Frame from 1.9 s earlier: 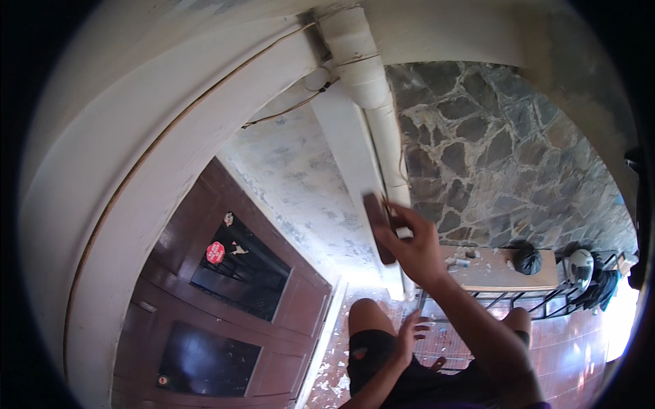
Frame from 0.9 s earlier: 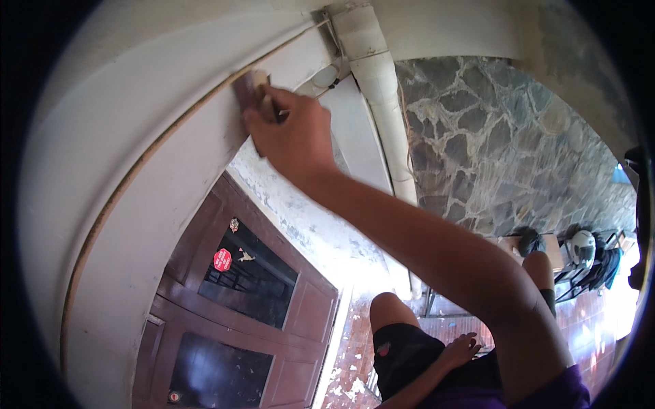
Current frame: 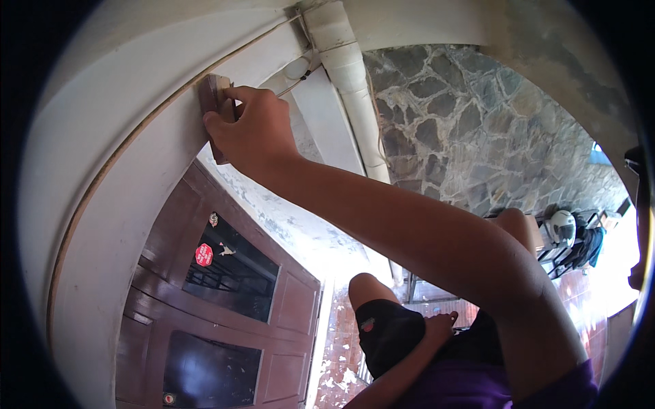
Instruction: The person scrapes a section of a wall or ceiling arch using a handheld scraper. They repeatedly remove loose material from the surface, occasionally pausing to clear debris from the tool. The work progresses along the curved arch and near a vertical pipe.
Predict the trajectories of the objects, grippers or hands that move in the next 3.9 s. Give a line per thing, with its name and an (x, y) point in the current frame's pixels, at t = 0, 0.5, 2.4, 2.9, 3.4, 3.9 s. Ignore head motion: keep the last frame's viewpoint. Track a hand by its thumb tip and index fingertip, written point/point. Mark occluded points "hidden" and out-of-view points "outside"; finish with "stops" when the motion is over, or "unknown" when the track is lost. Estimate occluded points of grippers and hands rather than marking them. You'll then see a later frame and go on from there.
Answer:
brown wooden sanding block: (218, 117) (333, 115) (417, 255) (392, 259) (371, 268) (340, 220)
wooden-handled metal scraper: (453, 318) (451, 319) (377, 291) (374, 321) (350, 325) (348, 345)
left hand: (449, 328)/(452, 318) (454, 320)/(443, 323) (365, 272)/(369, 281) (360, 314)/(359, 317) (339, 317)/(330, 321) (348, 337)/(344, 339)
right hand: (221, 115)/(235, 97) (321, 116)/(327, 97) (415, 255)/(414, 248) (391, 260)/(389, 251) (369, 268)/(369, 261) (338, 217)/(339, 213)

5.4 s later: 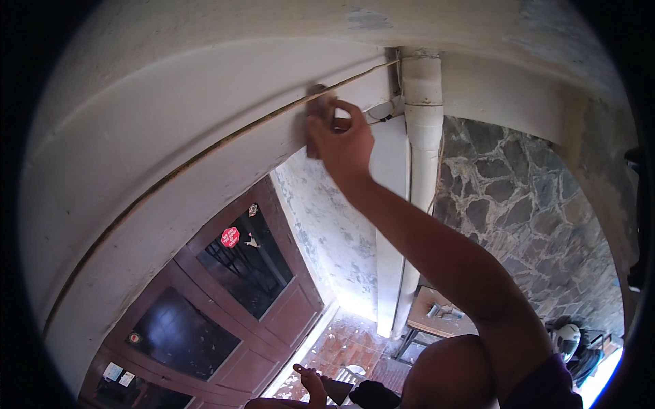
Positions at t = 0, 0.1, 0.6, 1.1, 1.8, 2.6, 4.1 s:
brown wooden sanding block: (318, 121) (330, 121) (326, 122) (309, 134) (325, 110) (323, 114) (319, 114)
wooden-handled metal scraper: (324, 382) (322, 381) (327, 382) (337, 377) (341, 374) (348, 375) (343, 377)
left hand: (311, 367)/(313, 370) (308, 367)/(311, 369) (317, 365)/(320, 368) (324, 356)/(336, 365) (338, 357)/(340, 361) (338, 350)/(349, 361) (339, 354)/(338, 357)
right hand: (313, 118)/(336, 107) (316, 119)/(339, 110) (318, 122)/(340, 111) (304, 126)/(331, 109) (313, 113)/(335, 122) (312, 117)/(329, 132) (309, 116)/(330, 137)

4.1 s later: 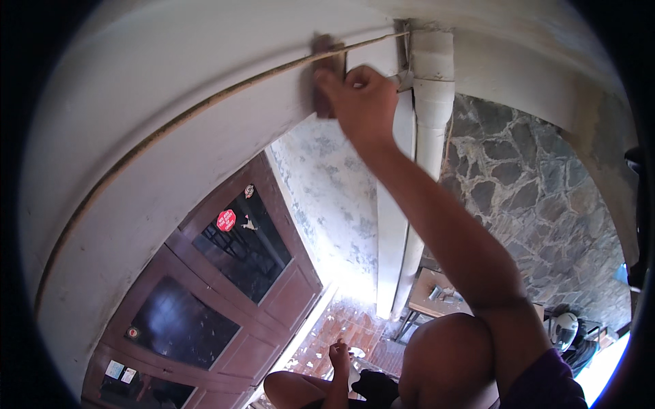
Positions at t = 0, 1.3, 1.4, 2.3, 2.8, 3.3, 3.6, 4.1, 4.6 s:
brown wooden sanding block: (329, 78) (344, 83) (346, 78) (342, 80) (360, 77) (350, 80) (346, 80) (329, 94) (323, 92)
right hand: (317, 80)/(341, 105) (335, 80)/(352, 98) (338, 78)/(353, 97) (331, 80)/(355, 103) (350, 76)/(364, 97) (344, 77)/(362, 98) (340, 79)/(361, 103) (326, 87)/(350, 109) (314, 91)/(345, 114)

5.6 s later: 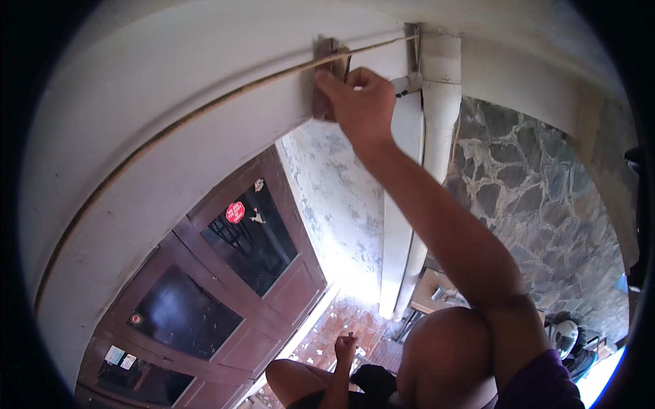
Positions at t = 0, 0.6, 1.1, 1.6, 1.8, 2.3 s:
brown wooden sanding block: (331, 80) (328, 81) (336, 83) (327, 97) (320, 106) (338, 92)
right hand: (312, 85)/(341, 115) (310, 91)/(340, 117) (320, 88)/(352, 115) (319, 97)/(349, 123) (319, 97)/(346, 123) (334, 88)/(354, 114)

